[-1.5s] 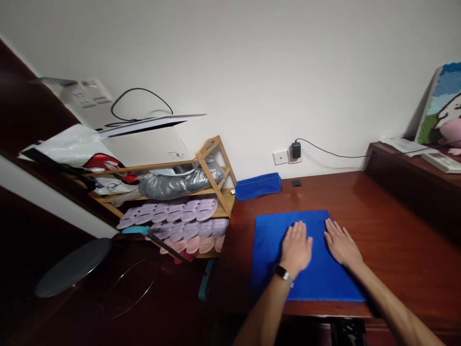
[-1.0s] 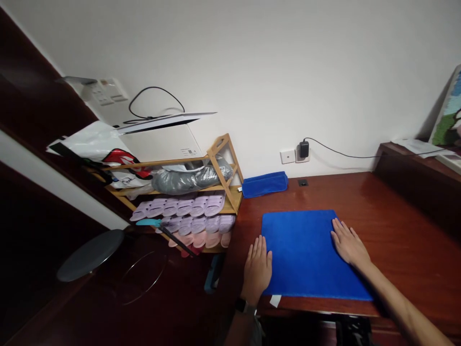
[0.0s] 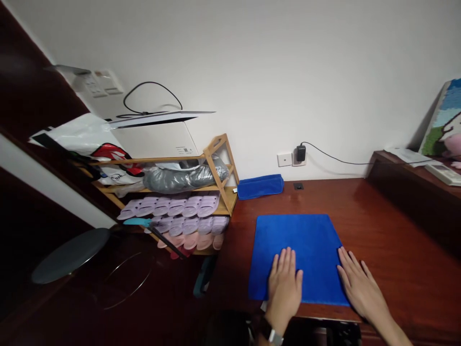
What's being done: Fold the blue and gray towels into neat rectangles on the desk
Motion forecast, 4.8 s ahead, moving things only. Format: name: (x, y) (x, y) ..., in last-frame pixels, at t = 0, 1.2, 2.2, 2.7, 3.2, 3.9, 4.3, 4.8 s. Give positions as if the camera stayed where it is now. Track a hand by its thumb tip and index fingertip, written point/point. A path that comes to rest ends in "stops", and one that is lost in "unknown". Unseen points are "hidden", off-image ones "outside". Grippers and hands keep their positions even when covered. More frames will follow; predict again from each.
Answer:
unfolded blue towel with white tag: (300, 256) (300, 257) (335, 235) (330, 246) (318, 259) (297, 264) stops
left hand: (302, 270)/(297, 249) (240, 269)/(239, 256) (239, 269)/(238, 255) (239, 267)/(238, 254) (298, 261)/(297, 245) (281, 263)/(282, 244) (279, 262)/(281, 244) (317, 229)/(314, 219)
right hand: (339, 269)/(338, 250) (286, 267)/(291, 246) (328, 245)/(331, 229) (312, 268)/(317, 247) (331, 255)/(330, 238) (319, 231)/(319, 220) stops

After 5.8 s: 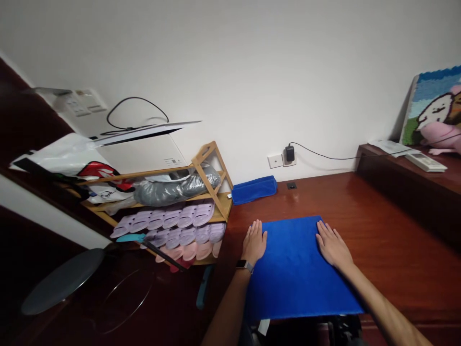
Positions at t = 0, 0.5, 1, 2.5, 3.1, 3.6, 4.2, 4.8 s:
left hand: (265, 231)/(262, 221) (307, 249)/(301, 234) (258, 252)/(253, 238) (256, 266)/(252, 247) (335, 289)/(326, 262) (257, 292)/(251, 272) (259, 287)/(253, 265) (303, 231)/(299, 221)
right hand: (317, 234)/(318, 223) (318, 235)/(319, 223) (321, 239)/(321, 227) (333, 266)/(331, 248) (335, 272)/(331, 252) (333, 271)/(333, 252) (314, 226)/(315, 216) (315, 227)/(316, 216)

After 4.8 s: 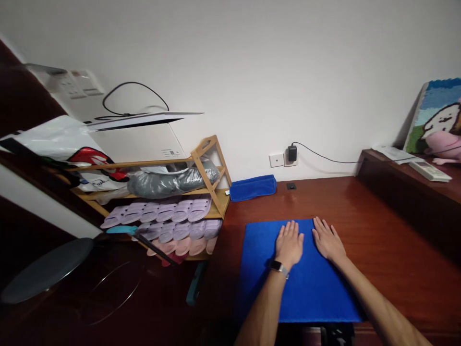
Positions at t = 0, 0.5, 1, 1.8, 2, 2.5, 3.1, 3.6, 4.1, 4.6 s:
left hand: (301, 235)/(297, 224) (255, 233)/(252, 223) (278, 236)/(275, 223) (254, 247)/(250, 232) (255, 247)/(250, 233) (309, 259)/(302, 240) (257, 265)/(251, 245) (263, 259)/(255, 241) (302, 274)/(294, 252) (257, 275)/(248, 254)
right hand: (314, 231)/(315, 221) (315, 234)/(316, 223) (316, 242)/(317, 230) (319, 245)/(319, 232) (321, 253)/(321, 238) (321, 256)/(320, 241) (321, 256)/(321, 240) (323, 269)/(324, 251) (325, 270)/(325, 251) (326, 277)/(324, 257)

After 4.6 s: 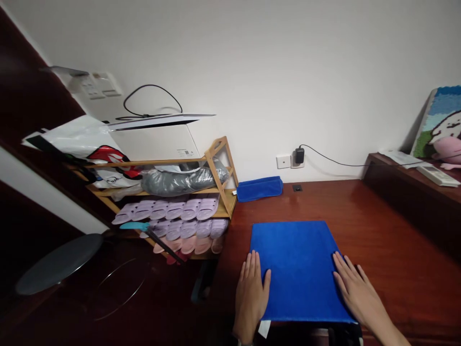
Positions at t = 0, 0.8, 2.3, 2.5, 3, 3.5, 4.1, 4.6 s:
left hand: (266, 270)/(258, 250) (291, 269)/(290, 248) (344, 299)/(338, 267) (303, 292)/(297, 265) (258, 291)/(255, 269) (291, 274)/(287, 252) (269, 259)/(262, 241) (269, 260)/(262, 243)
right hand: (333, 275)/(332, 256) (333, 278)/(333, 258) (341, 296)/(336, 269) (341, 294)/(338, 267) (339, 283)/(335, 260) (330, 265)/(329, 248) (331, 266)/(330, 248) (322, 245)/(323, 232)

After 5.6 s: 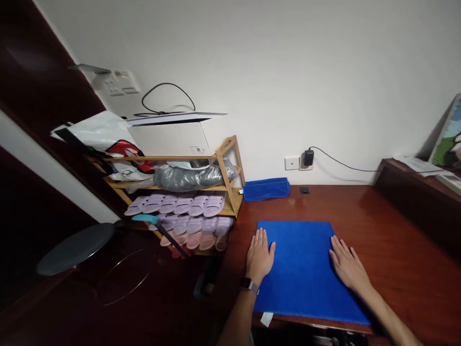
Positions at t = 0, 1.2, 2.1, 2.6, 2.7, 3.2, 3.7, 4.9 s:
left hand: (272, 243)/(264, 230) (278, 230)/(273, 219) (341, 265)/(329, 243) (263, 260)/(257, 242) (264, 260)/(259, 242) (318, 274)/(314, 249) (265, 275)/(261, 253) (296, 267)/(289, 247)

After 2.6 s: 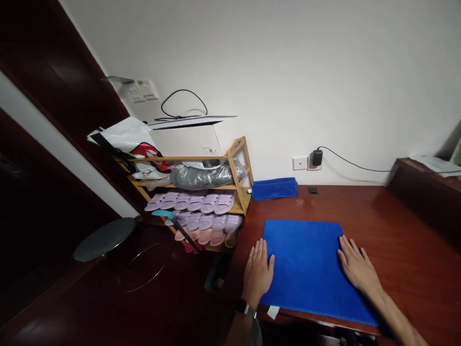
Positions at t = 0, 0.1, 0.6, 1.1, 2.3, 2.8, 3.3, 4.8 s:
left hand: (271, 257)/(266, 239) (273, 256)/(268, 239) (327, 272)/(322, 248) (273, 271)/(269, 250) (304, 265)/(297, 245) (279, 263)/(273, 243) (315, 259)/(309, 239) (341, 241)/(330, 228)
right hand: (340, 253)/(341, 239) (342, 257)/(343, 242) (343, 265)/(342, 249) (342, 264)/(343, 248) (347, 280)/(348, 261) (342, 258)/(343, 244) (337, 251)/(339, 238) (333, 238)/(330, 226)

